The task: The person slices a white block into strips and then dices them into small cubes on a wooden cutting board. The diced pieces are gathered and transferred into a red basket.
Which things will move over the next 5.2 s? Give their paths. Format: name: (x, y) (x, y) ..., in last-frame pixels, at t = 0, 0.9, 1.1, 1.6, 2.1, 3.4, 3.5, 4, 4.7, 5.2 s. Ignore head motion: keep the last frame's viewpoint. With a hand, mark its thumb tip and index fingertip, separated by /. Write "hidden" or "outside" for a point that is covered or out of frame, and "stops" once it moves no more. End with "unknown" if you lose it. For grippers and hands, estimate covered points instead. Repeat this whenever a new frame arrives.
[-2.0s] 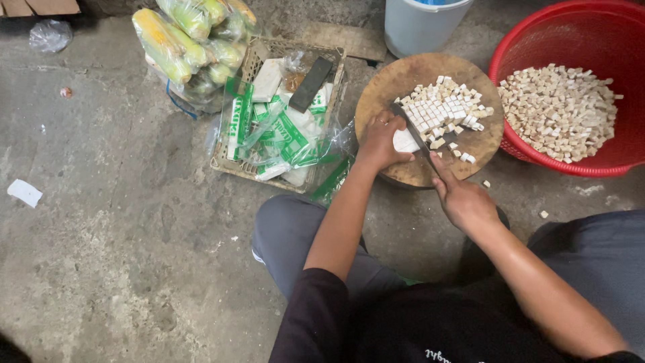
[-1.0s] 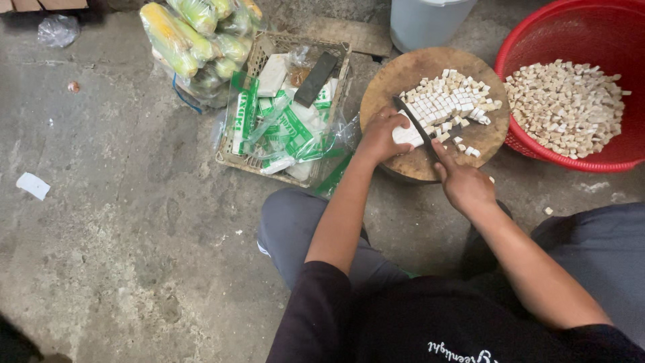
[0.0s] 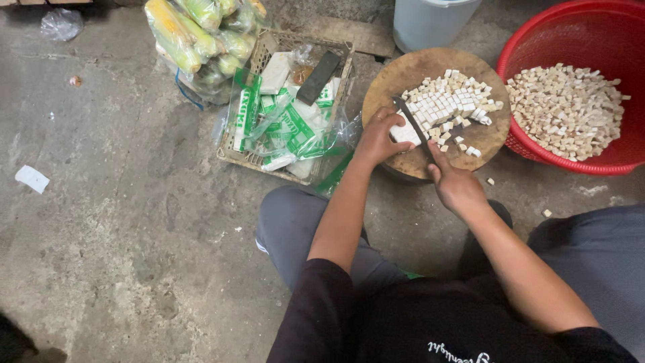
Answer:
long knife with wooden handle: (425, 145) (431, 162) (433, 165) (433, 156) (428, 158) (427, 166) (425, 166) (412, 157) (432, 182) (485, 108)
white block diced into small cubes: (405, 131) (403, 133) (401, 133) (404, 133) (401, 136) (403, 137) (403, 137) (400, 139) (402, 136) (429, 111)
left hand: (410, 148)/(401, 125) (411, 147)/(401, 125) (410, 147)/(401, 125) (413, 146)/(404, 119) (402, 150)/(397, 127) (403, 150)/(395, 129) (403, 151)/(396, 128) (404, 152)/(395, 131) (402, 150)/(395, 128) (415, 147)/(408, 103)
right hand: (430, 168)/(432, 141) (439, 193)/(438, 164) (447, 198)/(447, 171) (436, 182)/(439, 155) (433, 189)/(434, 160) (436, 195)/(435, 164) (435, 195)/(434, 164) (423, 183)/(422, 152) (449, 219)/(444, 185) (512, 127)/(518, 124)

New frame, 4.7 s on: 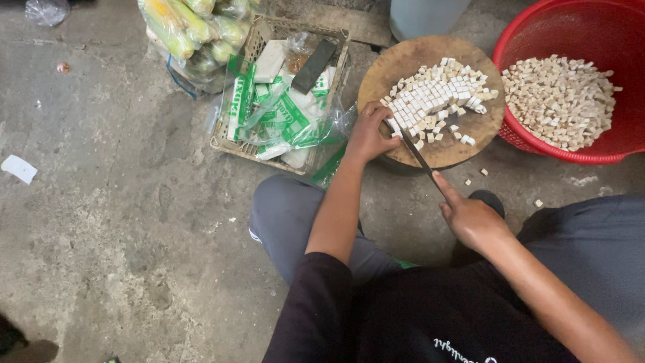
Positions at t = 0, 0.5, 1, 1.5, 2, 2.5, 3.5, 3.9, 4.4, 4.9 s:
long knife with wooden handle: (427, 167) (482, 93) (395, 61) (401, 50) stops
white block diced into small cubes: (397, 123) (424, 97) (425, 93) (420, 94) (424, 98) (423, 95) (416, 100) (408, 105) (417, 105) (419, 97)
left hand: (396, 138)/(390, 115) (410, 135)/(403, 90) (429, 158)/(413, 91) (432, 148)/(416, 95) (416, 134)/(413, 98) (416, 117)/(413, 91) (401, 92)/(402, 86) (393, 89)/(401, 84) (416, 94)/(410, 76) (423, 80)/(416, 63)
right hand: (442, 206)/(438, 172) (506, 112)/(512, 111) (425, 58)/(415, 46) (440, 73)/(446, 54) (428, 125)/(442, 81) (422, 123)/(426, 85) (413, 115)/(417, 80) (395, 144)/(405, 83) (410, 114)/(415, 87) (416, 99)/(417, 83)

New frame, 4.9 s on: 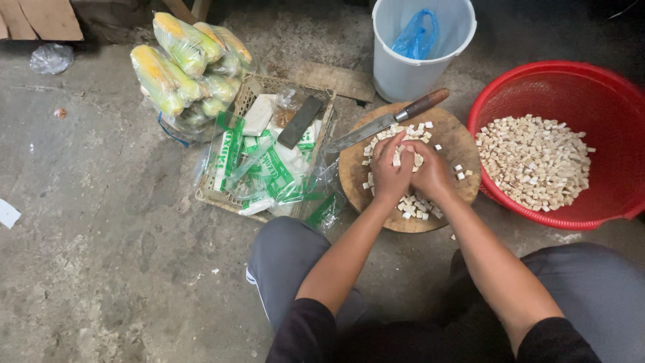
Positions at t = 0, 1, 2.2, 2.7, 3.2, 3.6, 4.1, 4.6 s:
left hand: (410, 146)/(404, 130) (484, 194)/(462, 156) (408, 171)/(375, 133) (413, 170)/(398, 139) (410, 168)/(402, 149) (401, 163)/(398, 149) (393, 154)/(404, 153) (394, 162)/(403, 154)
right hand: (405, 160)/(405, 145) (600, 116)/(604, 115) (407, 173)/(425, 121) (404, 176)/(402, 143) (389, 202)/(403, 154) (410, 174)/(411, 155) (387, 199)/(402, 152) (396, 193)/(399, 164)

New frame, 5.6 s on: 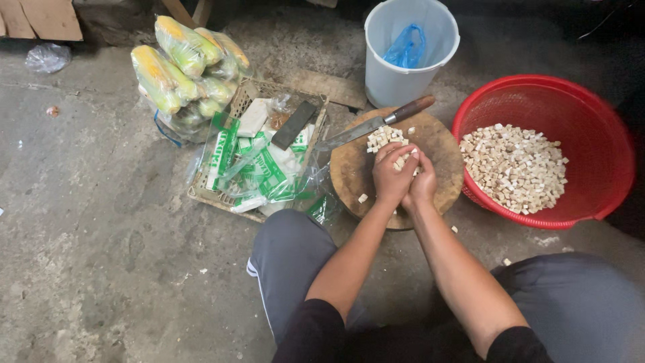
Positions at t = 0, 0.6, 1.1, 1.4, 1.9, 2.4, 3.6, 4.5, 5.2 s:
long knife with wooden handle: (376, 123) (376, 123) (376, 123) (376, 123) (388, 127) (423, 127) (438, 138) stops
white block diced into small cubes: (403, 161) (401, 156) (401, 156) (401, 156) (401, 156) (401, 156) (405, 165) (410, 176) (409, 175)
left hand: (416, 157)/(411, 149) (644, 133)/outside (457, 201)/(435, 164) (423, 206)/(392, 163) (417, 195)/(391, 147) (420, 195)/(388, 143) (404, 163)/(376, 140) (426, 174)/(408, 159) (417, 165)/(411, 162)
right hand: (422, 154)/(412, 144) outside/(632, 140) (495, 157)/(488, 145) (410, 176)/(429, 149) (417, 134)/(411, 110) (434, 133)/(429, 117) (437, 152)/(446, 136) (400, 188)/(413, 156) (405, 180)/(411, 156)

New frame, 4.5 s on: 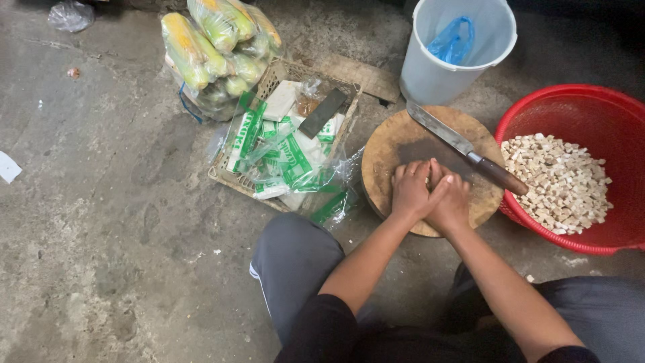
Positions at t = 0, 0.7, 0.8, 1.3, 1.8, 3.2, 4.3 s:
left hand: (449, 182)/(430, 163) (440, 172)/(433, 168) (438, 171)/(433, 168) (434, 171)/(431, 171) (433, 170)/(427, 170) (451, 206)/(440, 175) (426, 245)/(398, 176)
right hand: (418, 193)/(436, 161) (425, 186)/(434, 161) (425, 184)/(433, 165) (424, 186)/(435, 173) (425, 190)/(430, 184) (453, 165)/(456, 162) (410, 230)/(428, 180)

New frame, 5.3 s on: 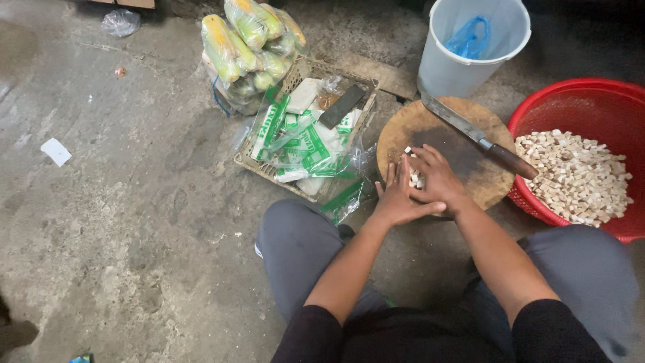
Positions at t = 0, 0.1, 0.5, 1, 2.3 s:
white block diced into small cubes: (414, 173) (412, 172) (400, 168) (397, 182) (397, 183)
left hand: (440, 211)/(401, 156) (438, 196)/(397, 155) (392, 164)/(368, 155) (380, 168)/(378, 188) (383, 183)/(400, 209)
right hand: (407, 189)/(406, 158) (405, 190)/(404, 154) (392, 180)/(391, 149) (394, 191)/(391, 173) (390, 189)/(393, 177)

